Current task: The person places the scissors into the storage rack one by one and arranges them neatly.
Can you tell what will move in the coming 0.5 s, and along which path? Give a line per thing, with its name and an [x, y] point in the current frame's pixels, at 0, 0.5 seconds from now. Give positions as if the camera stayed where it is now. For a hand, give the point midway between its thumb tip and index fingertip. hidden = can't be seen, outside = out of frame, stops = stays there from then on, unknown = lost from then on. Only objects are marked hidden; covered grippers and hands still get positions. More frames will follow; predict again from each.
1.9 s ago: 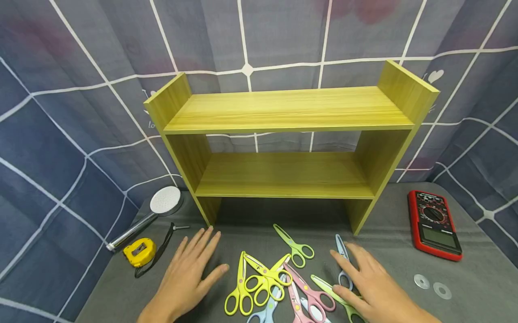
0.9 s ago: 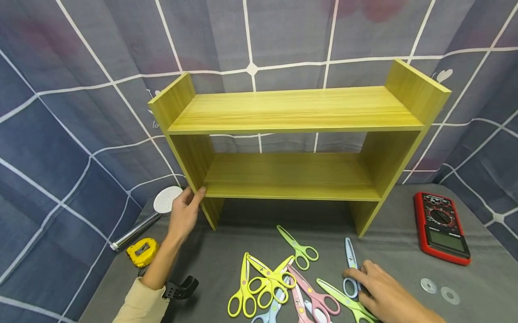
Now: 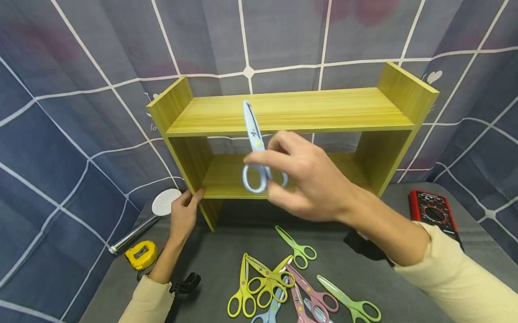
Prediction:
light blue scissors: [259, 153] [205, 119]
right hand: [257, 173] [198, 121]

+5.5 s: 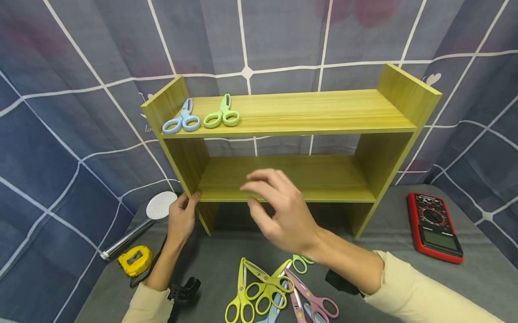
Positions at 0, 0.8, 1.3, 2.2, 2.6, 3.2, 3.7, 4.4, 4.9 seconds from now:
light green scissors: [300, 262] [302, 258] [310, 261] [286, 144] [266, 120] [261, 113] stops
right hand: [243, 195] [303, 273] [308, 282] [292, 150] [270, 111] [264, 107] [270, 127] outside unknown

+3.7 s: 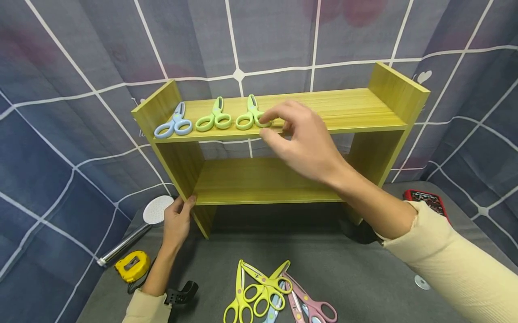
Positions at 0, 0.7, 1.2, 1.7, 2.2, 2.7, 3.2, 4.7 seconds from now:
pink scissors: [310, 301] [308, 300] [315, 302] [321, 304] [336, 264] [324, 159] [300, 108] [292, 110]
right hand: [261, 129] outside unknown

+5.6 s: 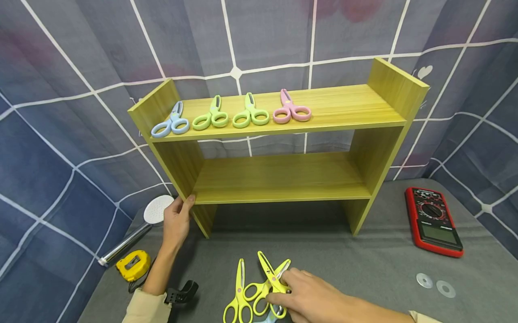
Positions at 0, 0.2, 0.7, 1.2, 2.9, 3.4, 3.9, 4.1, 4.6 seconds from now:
yellow scissors: [273, 279] [279, 267] [330, 179] [351, 105] [332, 104] stops
light blue scissors: [317, 314] [317, 314] [317, 314] [317, 314] hidden hidden [320, 296] [301, 273] [238, 199]
right hand: [277, 303] [280, 289] [327, 201] [345, 116] unknown

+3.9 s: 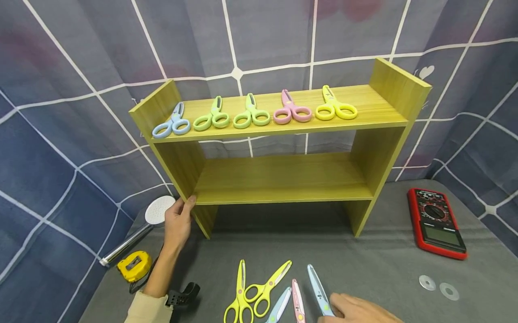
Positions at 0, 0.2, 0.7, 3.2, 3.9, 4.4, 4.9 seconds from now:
light blue scissors: [321, 298] [302, 274] [238, 199] [219, 184] stops
pink scissors: [299, 310] [299, 310] [299, 310] hidden [285, 243] [254, 189] [244, 186]
right hand: outside [297, 302] [230, 217] unknown

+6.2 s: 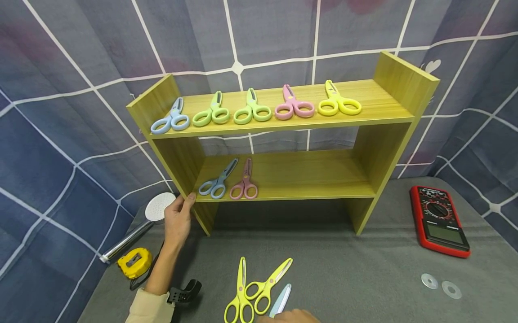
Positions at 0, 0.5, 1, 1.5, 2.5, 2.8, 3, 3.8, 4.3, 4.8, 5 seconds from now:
light blue scissors: hidden hidden [283, 304] [279, 222] [277, 179] stops
yellow scissors: [269, 284] [269, 284] [269, 284] [269, 284] [269, 284] [269, 284] [269, 284] [272, 286] [284, 265] [309, 202] [312, 186]

